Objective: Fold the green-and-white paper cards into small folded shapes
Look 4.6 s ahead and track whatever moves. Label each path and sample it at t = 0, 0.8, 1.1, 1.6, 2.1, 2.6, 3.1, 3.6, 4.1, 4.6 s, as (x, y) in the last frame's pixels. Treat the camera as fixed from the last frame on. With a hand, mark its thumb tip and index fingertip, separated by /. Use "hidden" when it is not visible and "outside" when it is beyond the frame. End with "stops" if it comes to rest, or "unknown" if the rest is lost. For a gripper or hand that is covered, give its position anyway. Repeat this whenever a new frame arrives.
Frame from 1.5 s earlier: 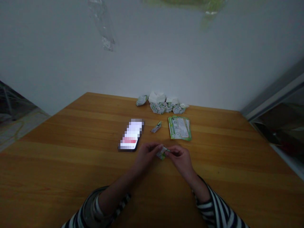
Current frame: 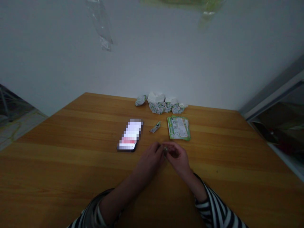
small folded green-and-white paper: (165, 150) (170, 152) (164, 158) (165, 151) stops
left hand: (163, 155)/(166, 150) (167, 158)/(173, 148) (165, 154)/(167, 152) (164, 149)/(164, 149) (163, 150)/(165, 143) (164, 151)/(168, 148) (164, 152)/(167, 146) (164, 152)/(166, 147) (164, 147)/(165, 146) (164, 145)/(167, 147)
right hand: (165, 152)/(164, 144) (168, 151)/(165, 143) (166, 154)/(165, 140) (166, 151)/(165, 152) (169, 150)/(165, 149) (172, 150)/(166, 147) (171, 150)/(169, 147) (169, 155)/(168, 148) (169, 149)/(169, 151) (169, 147)/(171, 141)

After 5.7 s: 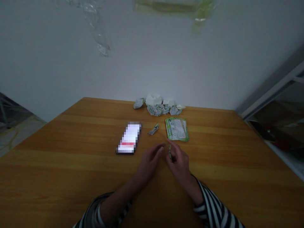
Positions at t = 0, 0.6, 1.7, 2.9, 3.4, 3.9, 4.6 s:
small folded green-and-white paper: (170, 152) (159, 159) (163, 149) stops
left hand: (164, 150)/(167, 146) (160, 149)/(162, 145) (161, 147)/(159, 142) (161, 147)/(160, 143) (164, 150)/(166, 152) (165, 152)/(168, 155) (163, 150)/(165, 154)
right hand: (167, 154)/(166, 140) (166, 160)/(162, 151) (168, 148)/(170, 140) (171, 151)/(170, 154) (168, 152)/(168, 153) stops

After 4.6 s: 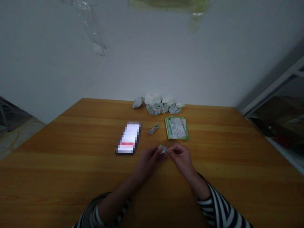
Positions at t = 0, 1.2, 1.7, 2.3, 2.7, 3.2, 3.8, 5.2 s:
left hand: (163, 149)/(165, 153) (165, 156)/(168, 153) (166, 153)/(169, 162) (164, 156)/(165, 155) (162, 152)/(165, 146) (160, 147)/(163, 145) (163, 150)/(164, 147) (160, 148)/(161, 151)
right hand: (167, 150)/(169, 153) (166, 150)/(165, 144) (166, 148)/(161, 142) (163, 154)/(161, 140) (165, 154)/(162, 143) (165, 152)/(161, 152) (162, 154)/(162, 143) (162, 151)/(160, 150)

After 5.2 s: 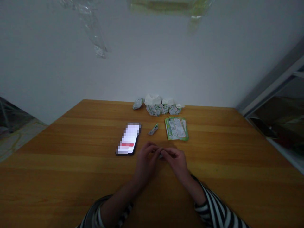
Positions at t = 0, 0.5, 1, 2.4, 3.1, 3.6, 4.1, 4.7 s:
small folded green-and-white paper: (161, 155) (163, 155) (164, 147) (162, 154) (164, 152) (163, 157) (161, 154) (170, 155)
left hand: (160, 149)/(162, 151) (160, 147)/(159, 153) (155, 147)/(160, 146) (161, 157)/(160, 152) (161, 153)/(164, 148) (163, 157)/(165, 159) (164, 158)/(162, 163) (166, 156)/(166, 164)
right hand: (162, 152)/(160, 151) (164, 149)/(163, 152) (173, 147)/(172, 149) (164, 159)/(161, 154) (169, 155)/(162, 154) (169, 155)/(167, 157) (165, 154)/(168, 154) (163, 156)/(163, 145)

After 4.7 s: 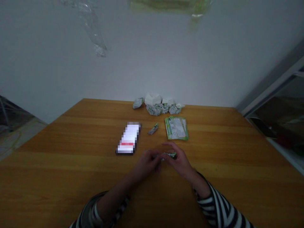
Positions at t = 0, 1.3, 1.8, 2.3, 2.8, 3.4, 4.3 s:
small folded green-and-white paper: (170, 155) (142, 118) stops
green-and-white paper card: (176, 128) (157, 145) (160, 144) (160, 144) (160, 144) (163, 148) (160, 148)
right hand: (163, 155)/(163, 145) (161, 162)/(154, 160) (169, 146)/(170, 151) (168, 147)/(174, 154) (168, 146)/(172, 154) (163, 150)/(166, 138) (163, 152)/(166, 138)

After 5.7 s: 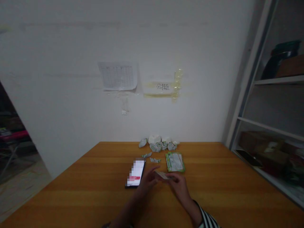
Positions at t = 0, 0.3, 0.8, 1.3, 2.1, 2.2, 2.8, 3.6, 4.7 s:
green-and-white paper card: (162, 175) (161, 173) (164, 171) (165, 171) (163, 173) (163, 173) (166, 173) (164, 174) (168, 180)
left hand: (159, 178)/(160, 168) (161, 177)/(164, 176) (161, 178)/(163, 174) (162, 176)/(162, 174) (159, 173)/(159, 171) (159, 172)/(157, 168) (163, 175)/(162, 169) (161, 173)/(162, 171) (165, 179)/(163, 180)
right hand: (167, 178)/(166, 176) (168, 178)/(167, 176) (168, 180)/(167, 174) (168, 177)/(167, 177) (165, 175)/(167, 180) (165, 175)/(168, 181) (168, 173)/(168, 176) (169, 172)/(170, 170) (172, 176)/(171, 181)

